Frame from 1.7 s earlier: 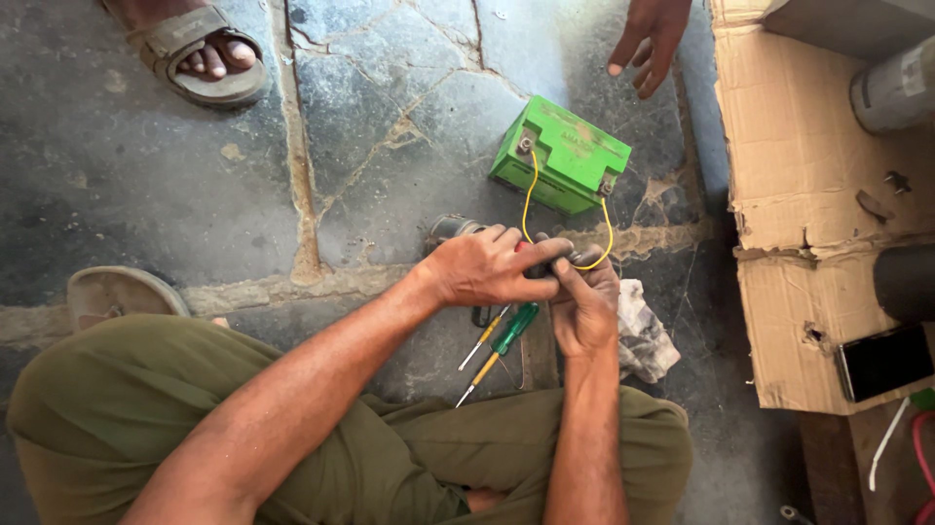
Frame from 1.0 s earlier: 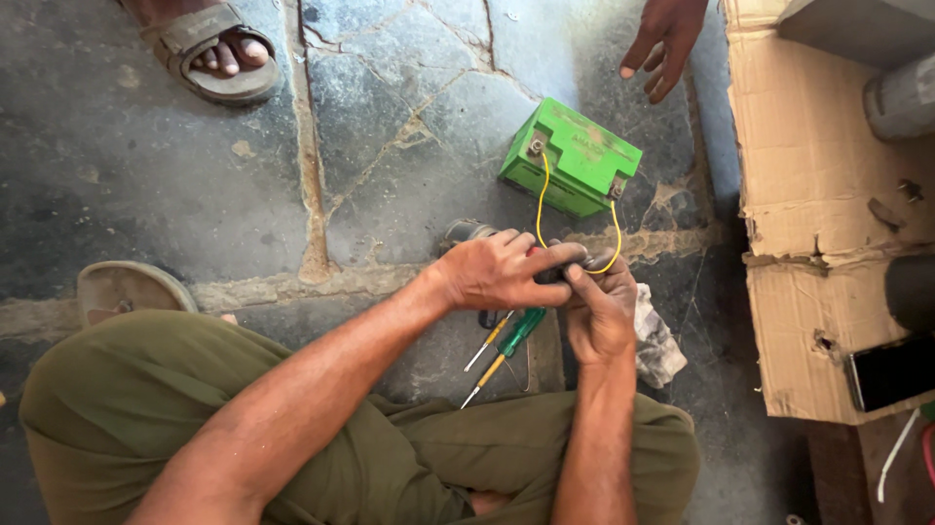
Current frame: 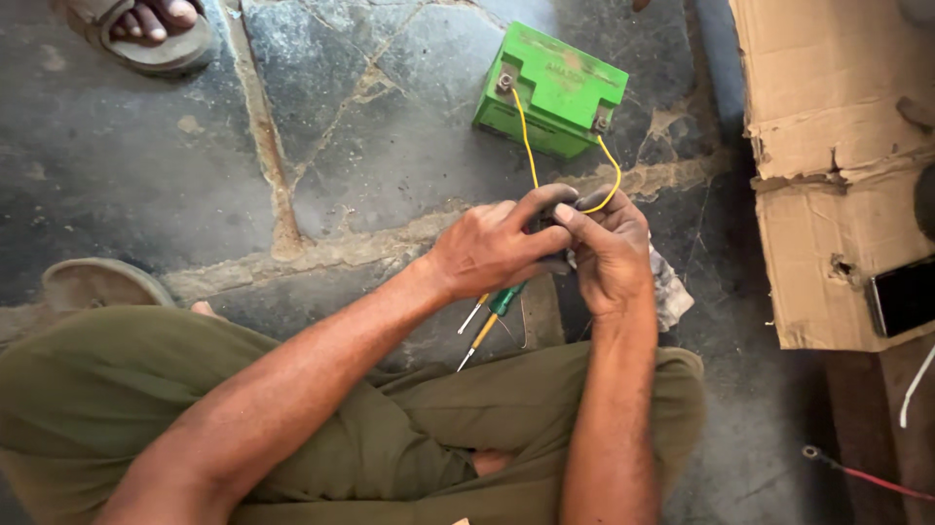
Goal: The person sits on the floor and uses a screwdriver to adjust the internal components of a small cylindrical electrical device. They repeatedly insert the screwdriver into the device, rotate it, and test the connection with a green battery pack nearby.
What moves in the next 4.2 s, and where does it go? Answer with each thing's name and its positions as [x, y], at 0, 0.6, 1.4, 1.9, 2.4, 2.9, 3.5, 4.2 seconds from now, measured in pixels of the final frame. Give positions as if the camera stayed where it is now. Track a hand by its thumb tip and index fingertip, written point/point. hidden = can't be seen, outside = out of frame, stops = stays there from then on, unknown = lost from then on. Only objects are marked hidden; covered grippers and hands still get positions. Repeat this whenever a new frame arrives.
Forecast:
red and grey cylindrical device: [545, 222] [547, 222] [372, 318] [342, 277] [406, 359] [356, 476] [357, 341] [379, 296]
yellow wire: [526, 140] [525, 141] [507, 168] stops
yellow wire: [617, 178] [618, 180] [611, 187] [577, 195] stops
left hand: [553, 268]/[561, 236] [553, 271]/[561, 237] [394, 247]/[288, 180] [276, 240]/[328, 232] [330, 323]/[390, 303] [283, 429]/[353, 413] [305, 303]/[347, 289] [356, 237]/[400, 252]
right hand: [568, 211]/[589, 200] [567, 213]/[586, 200] [618, 234]/[646, 233] [448, 349]/[469, 332] [414, 442]/[457, 429] [473, 484]/[521, 455] [485, 398]/[497, 393] [442, 348]/[489, 288]

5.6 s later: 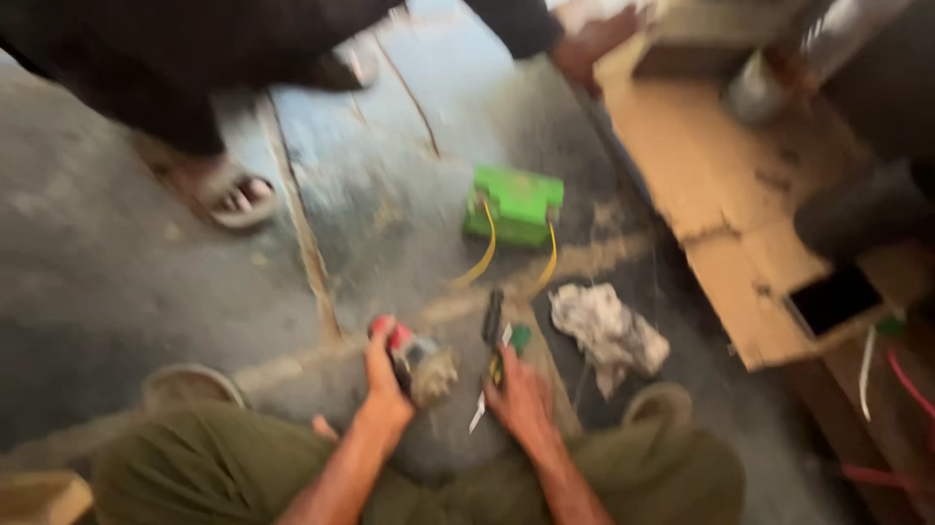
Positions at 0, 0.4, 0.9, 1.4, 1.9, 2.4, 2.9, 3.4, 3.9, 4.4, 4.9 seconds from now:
red and grey cylindrical device: [415, 359] [414, 363] [417, 357] [429, 345] [440, 361] [436, 357] stops
black screwdriver handle: [494, 316] [494, 316] [494, 316] [494, 316] [494, 316] [482, 350] [469, 387] [464, 390] [470, 396] [473, 411] [467, 409]
yellow-sleeved screwdriver shaft: [498, 357] [496, 360] [502, 354] [496, 346] [477, 334] [517, 338] [516, 398] [512, 395] [507, 392] [511, 384] [515, 378]
green-handled screwdriver: [504, 367] [504, 367] [504, 367] [504, 367] [508, 386] [511, 402] [536, 385] [511, 392] [510, 405] stops
left hand: [390, 321]/[430, 339] [394, 324]/[419, 335] [413, 323]/[415, 330] [459, 345]/[426, 318] [467, 374]/[434, 336] [459, 380]/[406, 331] [492, 423]/[473, 382] [477, 412]/[474, 385] [480, 418]/[483, 385] [489, 428]/[484, 400] [487, 422]/[481, 408]
right hand: [484, 379]/[500, 350] [483, 376]/[507, 347] [495, 375]/[515, 364] [494, 358]/[515, 356] [484, 353]/[500, 329] [514, 352]/[527, 353] [507, 426]/[494, 404] [552, 368]/[557, 366] [525, 392]/[544, 390] [511, 400]/[518, 386] [542, 374]/[529, 366]

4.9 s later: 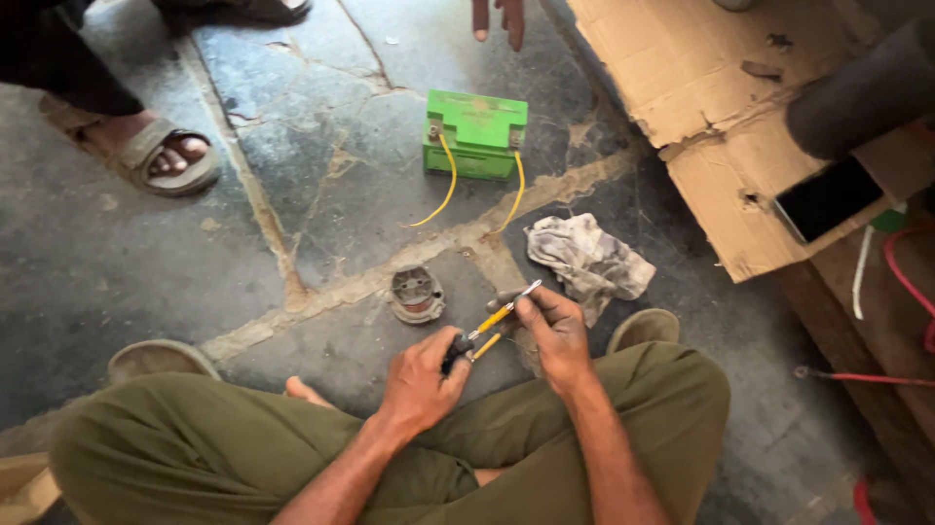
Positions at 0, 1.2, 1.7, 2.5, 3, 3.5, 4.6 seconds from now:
black screwdriver handle: [456, 349] [464, 388] [542, 370] [526, 388] [517, 377] [516, 361] [496, 351]
yellow-sleeved screwdriver shaft: [500, 314] [499, 355] [585, 345] [583, 352] [559, 338] [551, 317] [501, 299]
left hand: [464, 359]/[458, 345] [467, 392]/[457, 372] [461, 473]/[428, 455] [368, 436]/[344, 431] unknown
right hand: [519, 305]/[505, 298] [505, 346]/[502, 347] [596, 335]/[579, 336] [555, 358]/[573, 339] [533, 359]/[571, 322] [521, 338]/[530, 313] [487, 323]/[491, 313]

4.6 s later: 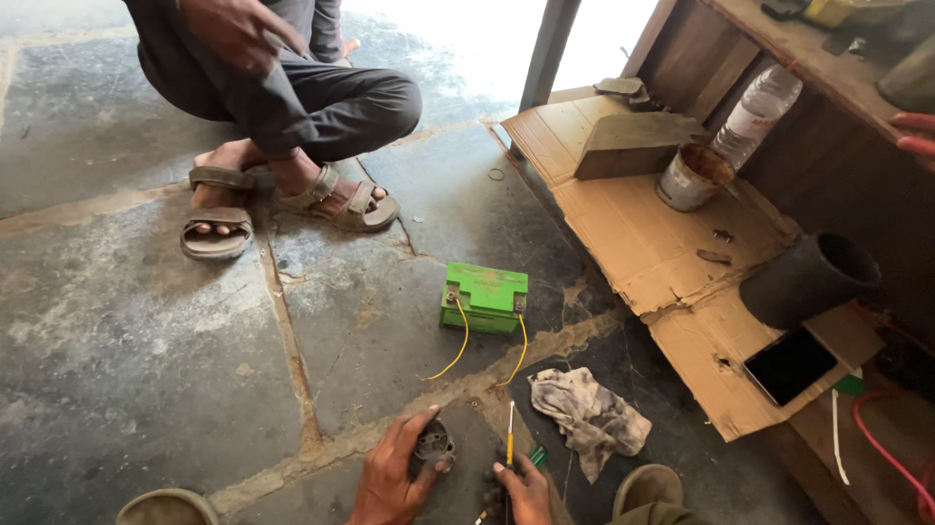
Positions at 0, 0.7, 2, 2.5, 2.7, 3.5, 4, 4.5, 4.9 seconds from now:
red and grey cylindrical device: [430, 443] [433, 451] [435, 451] [438, 463] [441, 468] [435, 459] [428, 462] [431, 447] [431, 454]
black screwdriver handle: [508, 496] [506, 499] [489, 483] [524, 489] [531, 501] [498, 517] [472, 523] [473, 494] [475, 502]
yellow-sleeved screwdriver shaft: [510, 439] [506, 441] [487, 441] [513, 446] [518, 457] [497, 458] [484, 473] [471, 434] [480, 442]
left hand: [448, 459]/[431, 407] [445, 462]/[437, 431] [452, 475]/[422, 441] [445, 495]/[446, 471] [446, 503]/[449, 478] [450, 492]/[408, 441] [450, 483]/[418, 428] [456, 460]/[434, 412] [453, 473]/[432, 422]
right hand: [498, 465]/[500, 454] [494, 466]/[494, 451] [491, 460]/[491, 433] [504, 473]/[507, 452] [511, 481]/[517, 452] [472, 506]/[480, 473] [472, 501]/[464, 485] [470, 469]/[458, 465] [461, 493]/[465, 467]

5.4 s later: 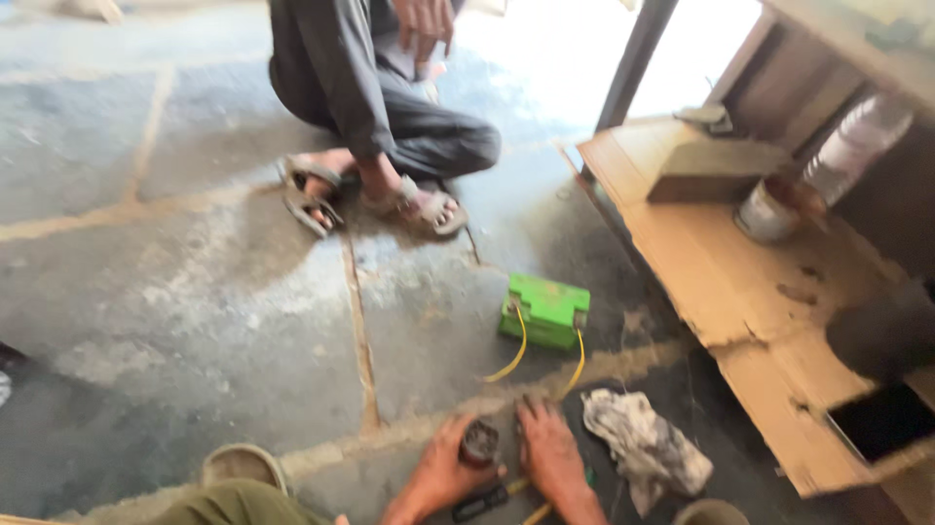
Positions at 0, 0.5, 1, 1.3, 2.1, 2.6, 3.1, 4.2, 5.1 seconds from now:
red and grey cylindrical device: [479, 443] [480, 441] [481, 442] [482, 443] [486, 444] [487, 446] [483, 442] [428, 415] [424, 419]
black screwdriver handle: [479, 505] [479, 505] [479, 505] [479, 505] hidden hidden hidden outside outside
yellow-sleeved screwdriver shaft: [516, 486] [516, 486] [516, 486] [516, 486] hidden hidden hidden [463, 468] [443, 493]
left hand: [501, 471]/[476, 413] [503, 470]/[478, 412] [504, 472]/[479, 415] [505, 475]/[478, 417] [508, 469]/[480, 411] [501, 462]/[483, 411] [498, 459]/[474, 402] [402, 384]/[432, 390] [399, 397]/[419, 395]
right hand: [522, 446]/[520, 406] [528, 436]/[524, 418] [538, 437]/[534, 411] [542, 447]/[533, 415] [509, 460]/[507, 440] [503, 453]/[492, 431] [506, 481]/[514, 461] outside/[492, 492] outside/[467, 513]

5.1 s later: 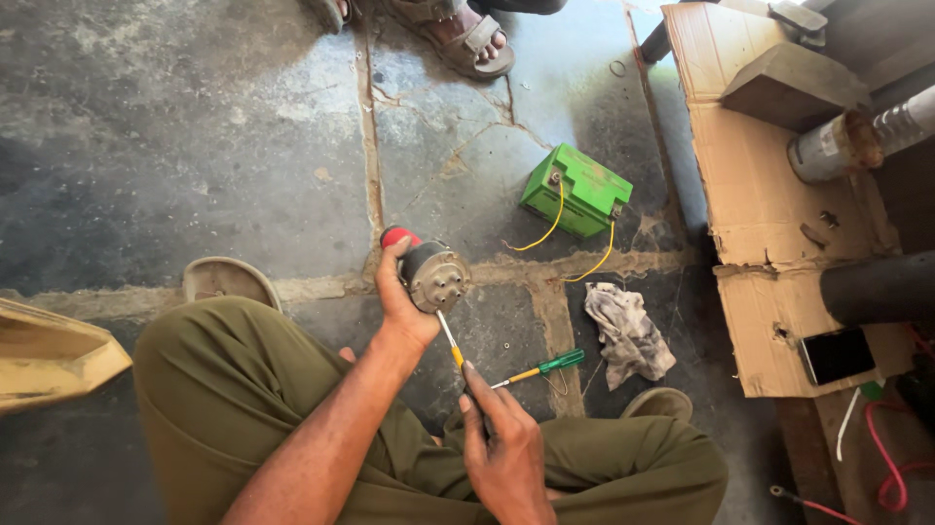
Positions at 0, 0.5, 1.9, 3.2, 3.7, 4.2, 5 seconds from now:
red and grey cylindrical device: [425, 268] [450, 272] [394, 260] [405, 260] [403, 259] [403, 261] [421, 254]
black screwdriver handle: [478, 400] [490, 412] [522, 339] [523, 347] [518, 351] [533, 344] [502, 374]
yellow-sleeved screwdriver shaft: [451, 344] [461, 364] [463, 318] [466, 325] [464, 325] [472, 318] [459, 336]
left hand: [404, 239]/[424, 243] [455, 259]/[450, 248] [392, 240]/[388, 241] [384, 237]/[403, 241] [396, 239]/[405, 242] [395, 240]/[409, 243] [419, 241]/[435, 245]
right hand: [466, 402]/[469, 366] [468, 404]/[471, 370] [525, 344]/[520, 337] [527, 344]/[517, 337] [522, 348]/[525, 345] [519, 350]/[532, 339] [483, 374]/[491, 365]

